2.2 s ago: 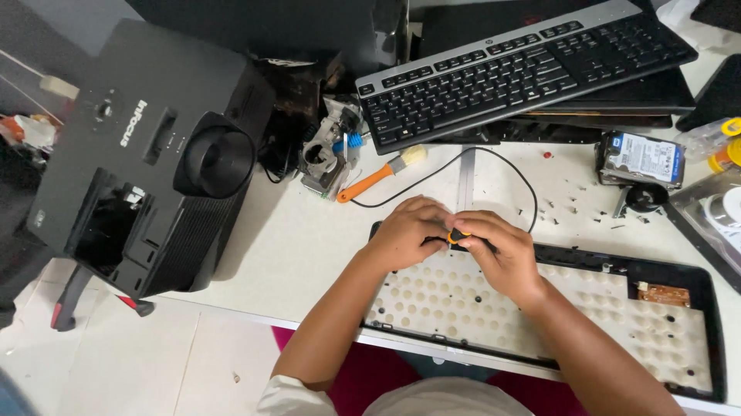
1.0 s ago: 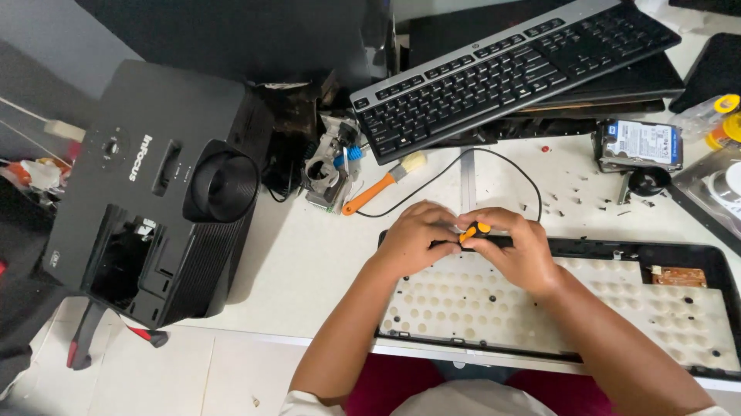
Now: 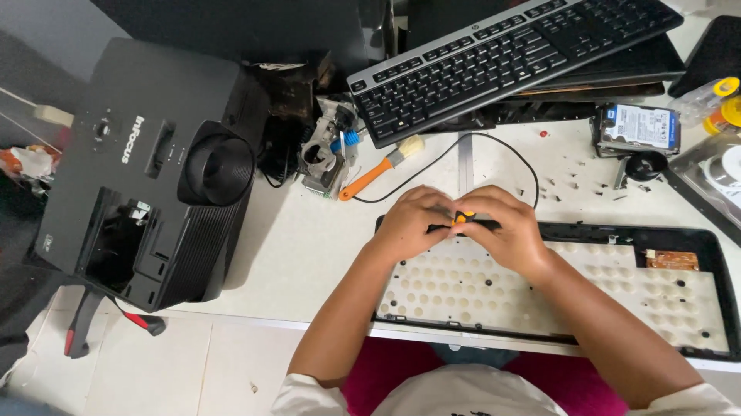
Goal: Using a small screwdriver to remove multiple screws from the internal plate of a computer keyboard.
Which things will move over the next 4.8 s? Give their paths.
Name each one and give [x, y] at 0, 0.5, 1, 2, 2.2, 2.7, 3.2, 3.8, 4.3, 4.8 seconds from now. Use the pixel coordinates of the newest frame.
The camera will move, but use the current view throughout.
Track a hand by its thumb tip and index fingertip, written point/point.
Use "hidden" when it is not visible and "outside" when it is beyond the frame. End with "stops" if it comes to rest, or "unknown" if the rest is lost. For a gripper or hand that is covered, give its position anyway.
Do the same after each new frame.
small orange and black screwdriver: [462, 217] [423, 260] [421, 278] [482, 205] [471, 212] [459, 226] [465, 215] [462, 223] [461, 220] [456, 223]
right hand: [454, 227]/[456, 204] [467, 220]/[445, 223] [434, 281]/[425, 276] [472, 218]/[479, 181] [464, 220]/[466, 191] [455, 229]/[448, 212] [452, 226]/[455, 205] [460, 227]/[454, 215] [469, 218]/[449, 204] [451, 228]/[450, 213]

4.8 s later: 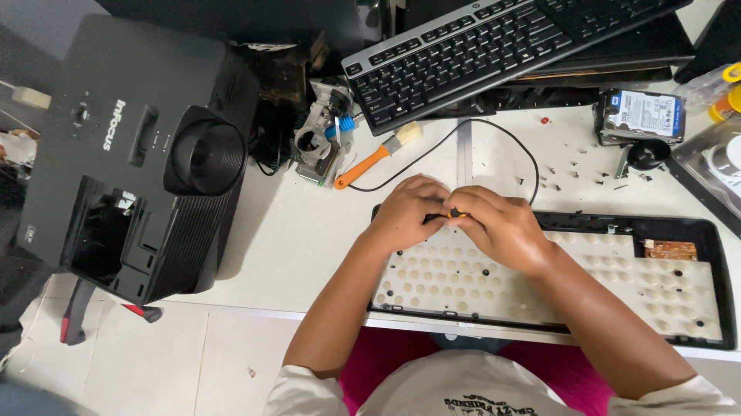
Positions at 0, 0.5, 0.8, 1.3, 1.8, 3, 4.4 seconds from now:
small orange and black screwdriver: [455, 213] [456, 216] [450, 206] [461, 214] [603, 179] [588, 202] [580, 207]
right hand: [450, 218]/[450, 203] [455, 217]/[440, 208] [440, 217]/[445, 198] [456, 217]/[450, 203] [623, 180]/[663, 127] [583, 194]/[616, 169] [589, 195]/[598, 166]

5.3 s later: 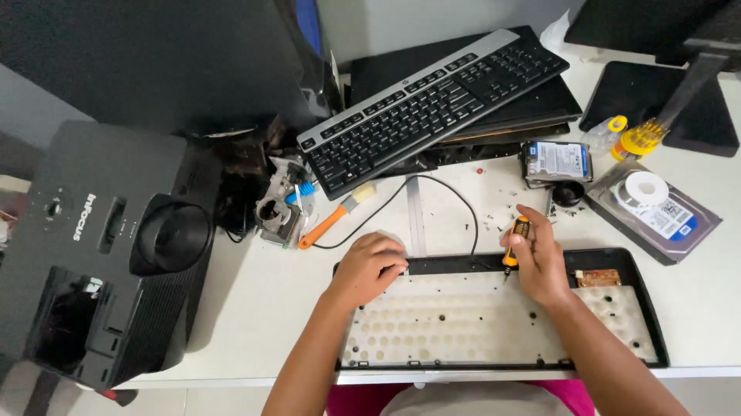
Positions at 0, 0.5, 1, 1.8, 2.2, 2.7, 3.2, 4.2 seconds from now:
small orange and black screwdriver: [515, 245] [516, 248] [537, 238] [517, 247] [575, 230] [588, 227] [607, 234] [612, 223]
right hand: [518, 235]/[522, 208] [518, 241]/[523, 213] [535, 231]/[558, 213] [513, 243]/[534, 226] [587, 234]/[608, 222] [591, 222]/[610, 196] [611, 225]/[629, 208] [617, 219]/[643, 201]

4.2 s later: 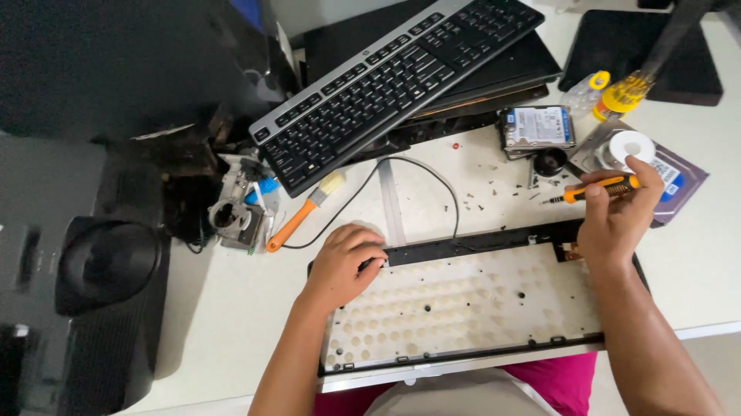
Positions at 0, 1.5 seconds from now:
small orange and black screwdriver: [595, 190] [582, 210]
left hand: [381, 259]/[385, 259] [335, 231]/[340, 220]
right hand: [600, 184]/[627, 164] [568, 209]/[573, 193]

